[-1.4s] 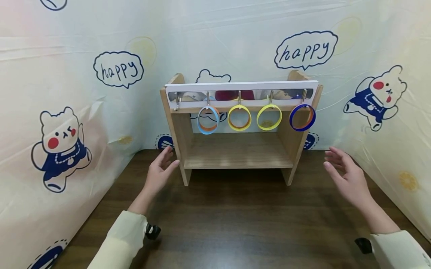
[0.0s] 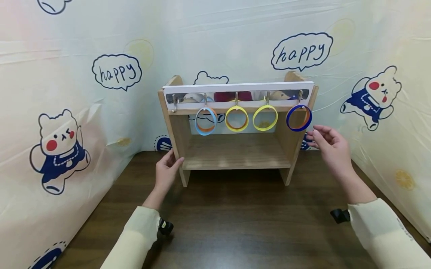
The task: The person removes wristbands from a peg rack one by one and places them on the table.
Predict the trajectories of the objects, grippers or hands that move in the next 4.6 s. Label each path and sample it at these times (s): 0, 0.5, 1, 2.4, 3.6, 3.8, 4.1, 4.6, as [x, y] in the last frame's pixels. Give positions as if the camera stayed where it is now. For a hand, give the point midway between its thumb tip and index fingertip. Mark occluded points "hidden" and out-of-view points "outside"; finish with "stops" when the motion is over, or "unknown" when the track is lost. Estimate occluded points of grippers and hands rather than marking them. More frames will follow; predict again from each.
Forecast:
dark blue wristband: [299, 118] [299, 118] [299, 118] [301, 119] [303, 118] [305, 118] [307, 117] [311, 115]
right hand: [307, 130] [306, 125] [303, 125] [302, 125] [307, 122] [309, 121] [312, 119] [316, 118]

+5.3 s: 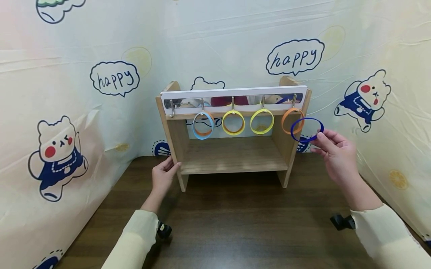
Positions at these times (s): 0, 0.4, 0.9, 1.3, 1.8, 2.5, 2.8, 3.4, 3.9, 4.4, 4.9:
dark blue wristband: [307, 130] [298, 143] [284, 157] [271, 169] [260, 181] [243, 194] [236, 201] [238, 205] stops
right hand: [312, 133] [305, 145] [289, 159] [275, 170] [263, 181] [246, 195] [240, 201] [241, 206] stops

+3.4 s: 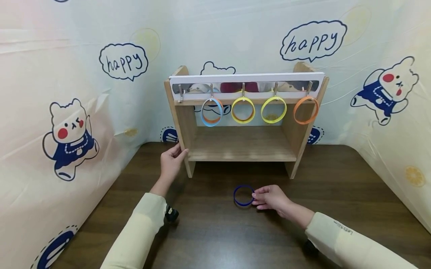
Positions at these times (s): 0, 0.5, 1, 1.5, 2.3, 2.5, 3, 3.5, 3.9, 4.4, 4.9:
right hand: [247, 196] [248, 198] [247, 197] [247, 198] [250, 194] [252, 191] [261, 175] [275, 154] [281, 143] [292, 131] [297, 122]

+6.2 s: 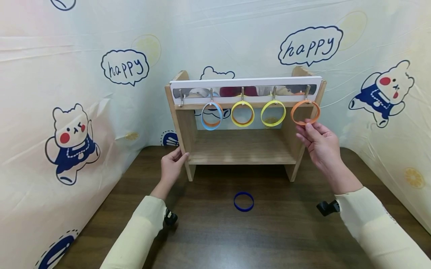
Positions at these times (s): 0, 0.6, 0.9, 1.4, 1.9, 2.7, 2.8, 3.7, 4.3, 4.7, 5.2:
orange wristband: [306, 113] [308, 109] [309, 108] [307, 116] [301, 130] [286, 153] [286, 154] [273, 176] [269, 187] [267, 192] [267, 195]
right hand: [300, 121] [304, 117] [304, 117] [304, 126] [300, 138] [288, 159] [287, 160] [275, 179] [273, 189] [271, 193] [271, 196]

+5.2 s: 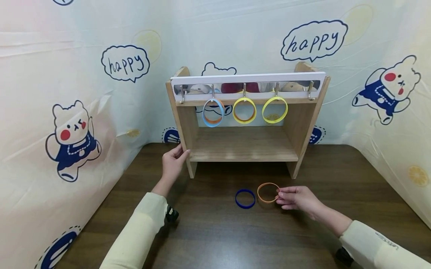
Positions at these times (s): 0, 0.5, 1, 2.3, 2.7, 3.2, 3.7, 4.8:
right hand: [272, 193] [272, 196] [271, 198] [271, 200] [271, 200] [272, 199] [274, 190] [276, 160]

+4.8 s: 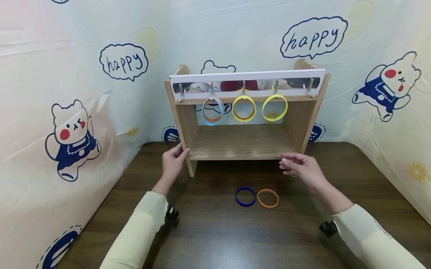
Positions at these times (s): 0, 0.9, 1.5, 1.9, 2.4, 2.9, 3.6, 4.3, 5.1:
right hand: [276, 158] [275, 137] [275, 124] [275, 118] [275, 116] [274, 115] [274, 115] [275, 111] [279, 107]

